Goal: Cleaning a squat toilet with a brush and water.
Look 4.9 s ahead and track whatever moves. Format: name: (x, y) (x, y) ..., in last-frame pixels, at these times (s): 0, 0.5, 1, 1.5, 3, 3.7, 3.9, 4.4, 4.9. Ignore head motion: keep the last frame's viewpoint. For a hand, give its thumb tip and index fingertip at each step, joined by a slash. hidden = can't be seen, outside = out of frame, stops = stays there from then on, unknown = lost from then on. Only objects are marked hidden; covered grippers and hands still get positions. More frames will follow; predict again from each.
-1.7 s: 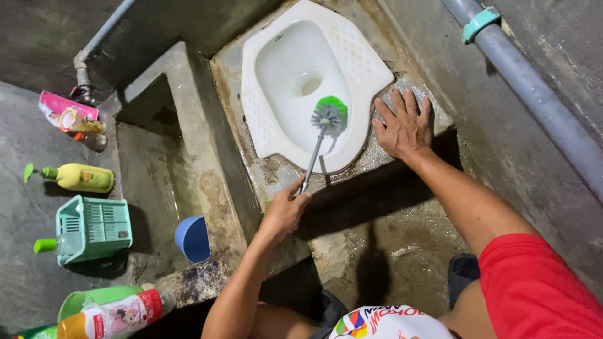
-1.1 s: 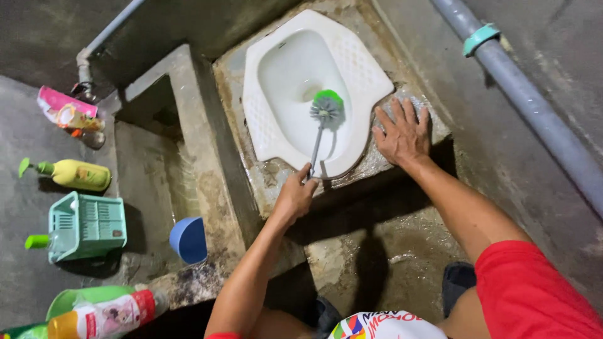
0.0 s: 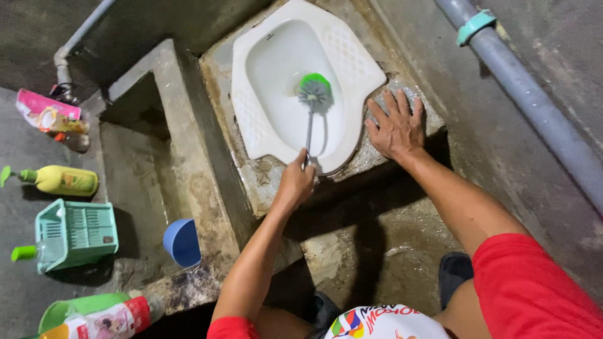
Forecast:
gray and green toilet brush: (311, 111) (316, 130) (313, 100) (316, 112) (306, 123) (307, 131) (303, 112) (300, 129) (299, 117)
left hand: (310, 165)/(303, 149) (309, 192)/(303, 171) (318, 153)/(308, 136) (313, 174)/(306, 156) (303, 176)/(295, 160) (304, 187)/(297, 169) (308, 162)/(302, 152) (296, 182)/(293, 168) (302, 163)/(300, 157)

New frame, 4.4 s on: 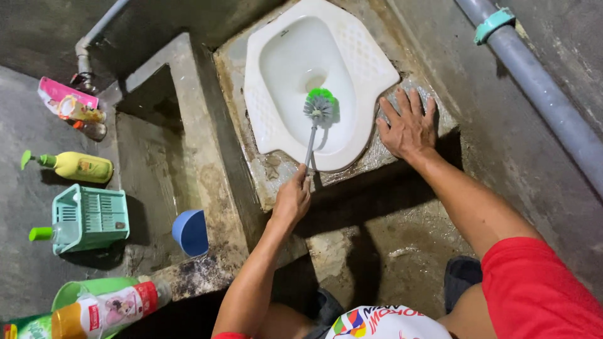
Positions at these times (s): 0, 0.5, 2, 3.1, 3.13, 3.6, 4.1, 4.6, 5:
gray and green toilet brush: (314, 127) (313, 115) (312, 120) (312, 122) (312, 118) (311, 133) (308, 110) (307, 123) (307, 120)
left hand: (307, 179)/(304, 165) (313, 160)/(312, 155) (310, 165)/(310, 160) (306, 171)/(305, 159) (306, 164)/(307, 162) (306, 183)/(306, 166) (310, 157)/(303, 142) (302, 176)/(301, 158) (308, 172)/(302, 155)

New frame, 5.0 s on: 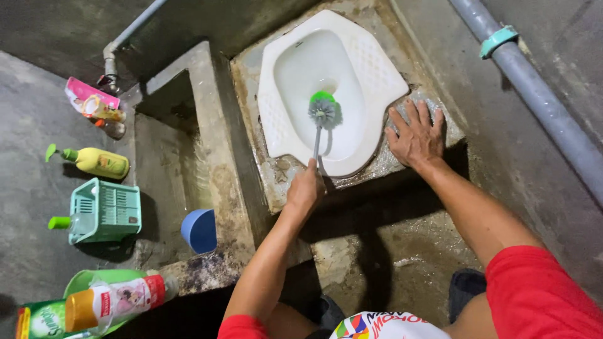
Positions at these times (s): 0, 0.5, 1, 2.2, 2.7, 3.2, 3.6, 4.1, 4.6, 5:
gray and green toilet brush: (318, 128) (317, 119) (315, 137) (309, 125) (307, 117) (310, 138) (305, 124) (303, 119) (308, 140) (301, 125)
left hand: (317, 178)/(312, 161) (317, 164)/(313, 152) (304, 189)/(305, 172) (308, 166)/(306, 156) (305, 163)/(303, 152) (300, 184)/(300, 174) (304, 165)/(301, 154) (301, 166)/(297, 152) (295, 185)/(297, 179) (292, 164)/(294, 157)

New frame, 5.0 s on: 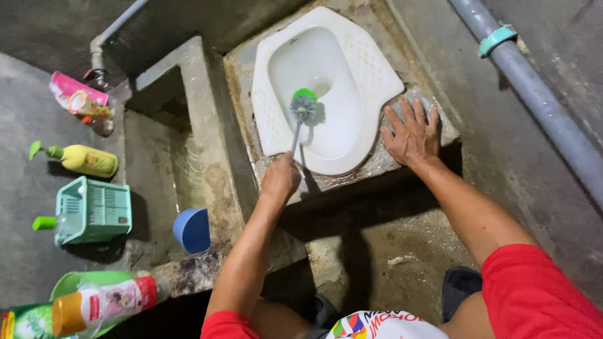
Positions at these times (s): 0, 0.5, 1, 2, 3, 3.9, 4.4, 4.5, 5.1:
gray and green toilet brush: (299, 123) (296, 125) (303, 139) (310, 118) (311, 122) (311, 132) (315, 117) (313, 126) (318, 117)
left hand: (289, 163)/(291, 156) (287, 165)/(286, 160) (287, 180)/(289, 172) (302, 150)/(306, 163) (306, 156)/(305, 163) (300, 167)/(303, 183) (313, 157)/(313, 160) (309, 168)/(307, 162) (321, 158)/(316, 151)

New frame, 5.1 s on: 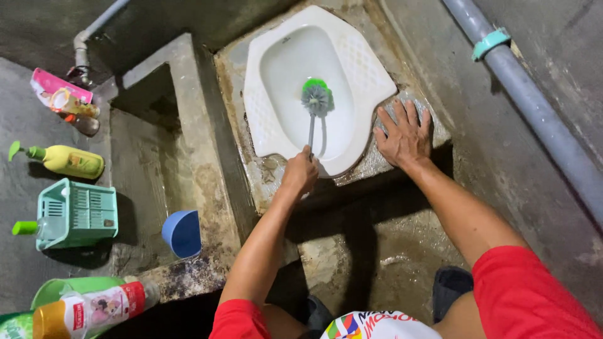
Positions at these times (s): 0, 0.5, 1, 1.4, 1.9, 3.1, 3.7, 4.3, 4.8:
gray and green toilet brush: (312, 116) (313, 133) (313, 136) (315, 115) (313, 139) (314, 117) (313, 114) (315, 131) (316, 134)
left hand: (315, 158)/(309, 151) (304, 180)/(302, 167) (302, 184)/(300, 169) (313, 158)/(309, 148) (299, 188)/(299, 173) (313, 160)/(308, 149) (312, 157)/(307, 146) (307, 179)/(304, 166) (312, 179)/(310, 167)

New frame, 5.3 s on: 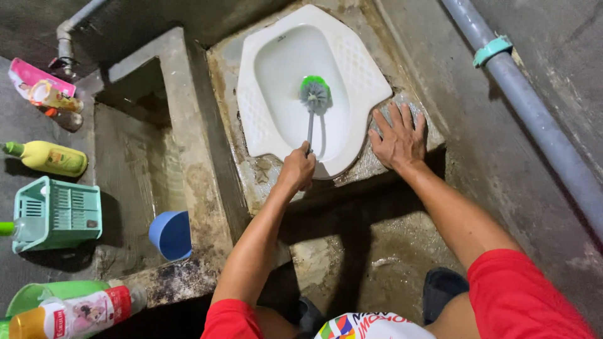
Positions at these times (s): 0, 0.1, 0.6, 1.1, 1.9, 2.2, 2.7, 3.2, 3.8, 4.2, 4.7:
gray and green toilet brush: (311, 113) (310, 117) (314, 120) (312, 139) (312, 138) (314, 113) (312, 135) (313, 118) (314, 112) (316, 137) (313, 114)
left hand: (311, 154)/(309, 144) (308, 159)/(304, 148) (305, 167)/(305, 153) (294, 190)/(296, 174) (293, 189)/(296, 174) (305, 157)/(303, 145) (292, 185)/(294, 170) (310, 163)/(305, 148) (313, 155)/(309, 142) (306, 188)/(303, 171) (313, 157)/(308, 144)

